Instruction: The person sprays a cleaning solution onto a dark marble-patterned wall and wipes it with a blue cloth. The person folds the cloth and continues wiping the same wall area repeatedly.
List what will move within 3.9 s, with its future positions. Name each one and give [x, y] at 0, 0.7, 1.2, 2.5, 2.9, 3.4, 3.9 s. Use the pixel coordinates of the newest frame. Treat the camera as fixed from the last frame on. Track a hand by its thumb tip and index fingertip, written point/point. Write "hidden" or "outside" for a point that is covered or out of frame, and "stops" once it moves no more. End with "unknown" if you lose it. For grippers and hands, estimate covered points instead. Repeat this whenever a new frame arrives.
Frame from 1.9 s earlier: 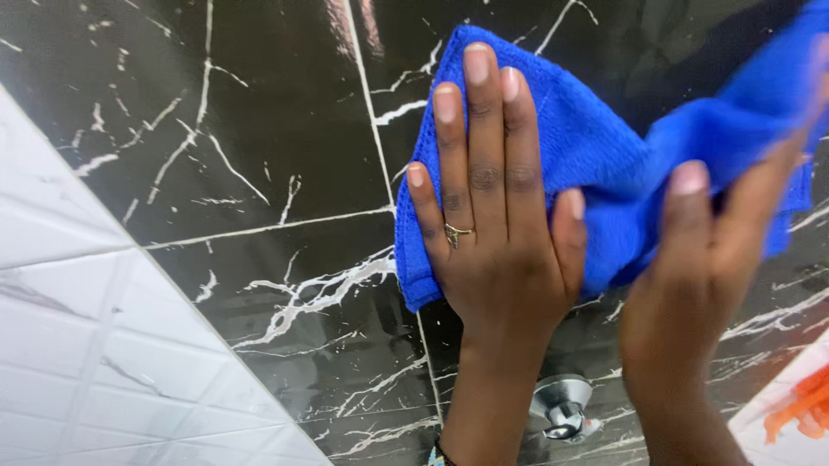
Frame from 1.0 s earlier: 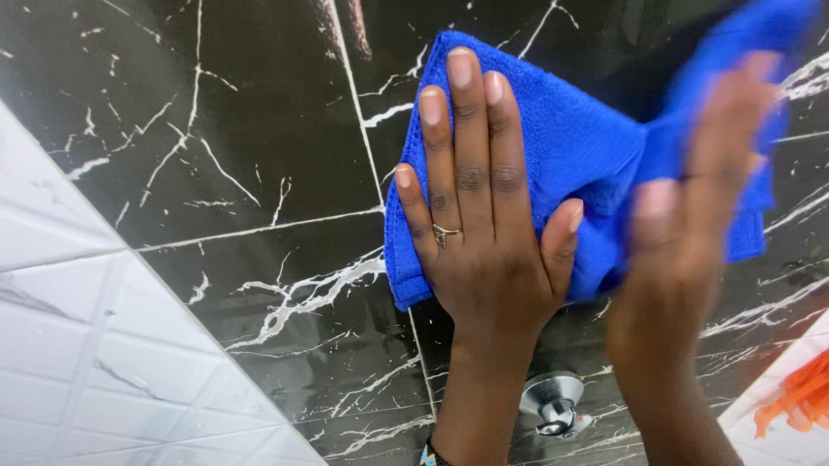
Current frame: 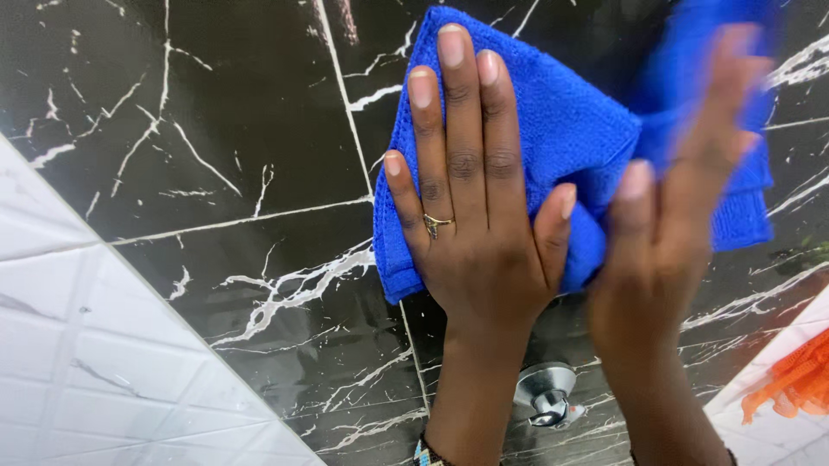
blue microfiber cloth: [583, 155] [591, 149] [596, 152] [612, 175] [593, 161] [598, 171] [586, 163]
left hand: [563, 184]/[485, 76] [563, 175]/[491, 69] [559, 170]/[489, 66] [539, 167]/[484, 75] [516, 174]/[486, 72] [504, 183]/[484, 69] [503, 178]/[482, 69]
right hand: [645, 167]/[744, 96] [664, 174]/[722, 69] [657, 176]/[745, 75] [656, 189]/[750, 99] [638, 200]/[718, 96] [646, 193]/[774, 84] [622, 190]/[714, 79]

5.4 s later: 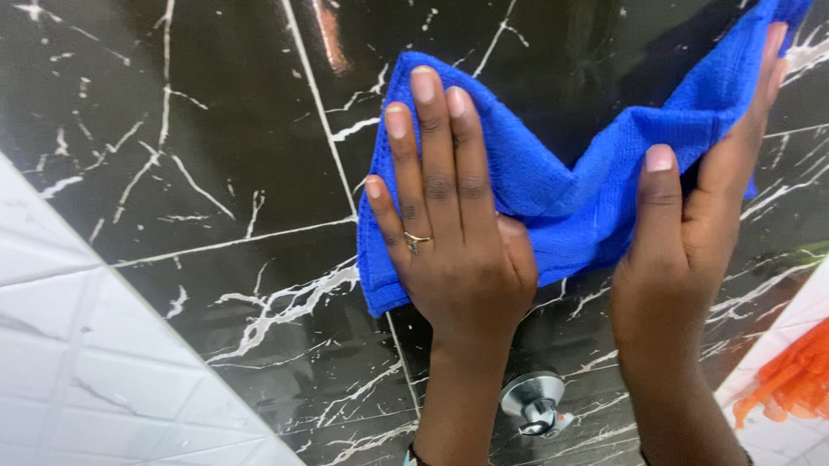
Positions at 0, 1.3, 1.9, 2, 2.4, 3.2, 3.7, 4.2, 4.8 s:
blue microfiber cloth: [563, 192] [531, 182] [549, 172] [519, 176] [527, 182] [475, 213] [630, 161] [522, 111] [458, 131]
left hand: [475, 193]/[443, 95] [475, 187]/[440, 93] [465, 184]/[431, 82] [466, 183]/[427, 81] [486, 219]/[433, 119] [471, 209]/[357, 126] [614, 199]/[585, 61] [522, 181]/[463, 52] [482, 139]/outside
right hand: [616, 158]/[712, 50] [573, 187]/[650, 84] [588, 196]/[643, 86] [566, 209]/[579, 99] [552, 216]/[577, 92] [498, 252]/[481, 145] [696, 139]/outside [549, 153]/outside [487, 165]/[470, 14]

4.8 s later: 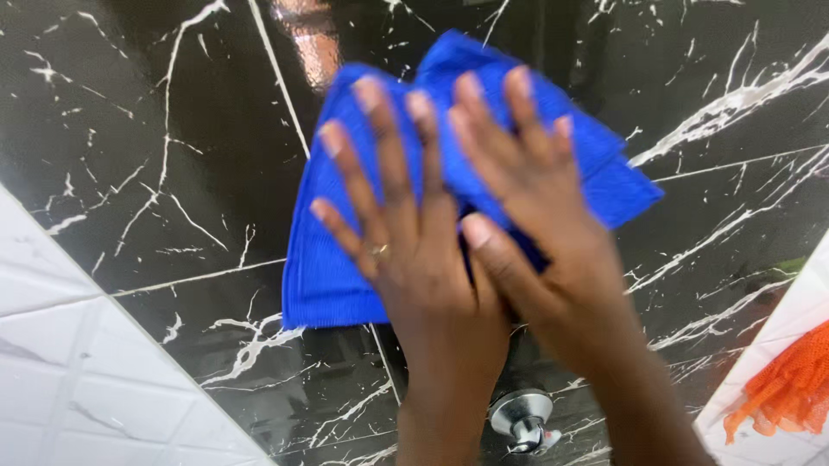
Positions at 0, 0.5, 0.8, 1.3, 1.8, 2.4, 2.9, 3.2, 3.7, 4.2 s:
blue microfiber cloth: [453, 188] [523, 162] [466, 165] [396, 209] [540, 220] [598, 210] [420, 196] [569, 173] [437, 145] [468, 92]
left hand: [471, 193]/[423, 93] [492, 201]/[479, 103] [481, 200]/[440, 99] [351, 191]/[228, 170] [512, 230]/[465, 149] [557, 239]/[568, 143] [398, 183]/[294, 102] [533, 171]/[526, 56] [389, 161]/[319, 39] [429, 159]/[354, 53]
right hand: [475, 212]/[462, 108] [517, 194]/[566, 76] [482, 213]/[545, 59] [431, 252]/[458, 135] [567, 209]/[640, 134] [671, 201]/[762, 134] [504, 198]/[487, 123] [633, 162]/[713, 63] [479, 182]/[471, 78] [507, 171]/[591, 40]

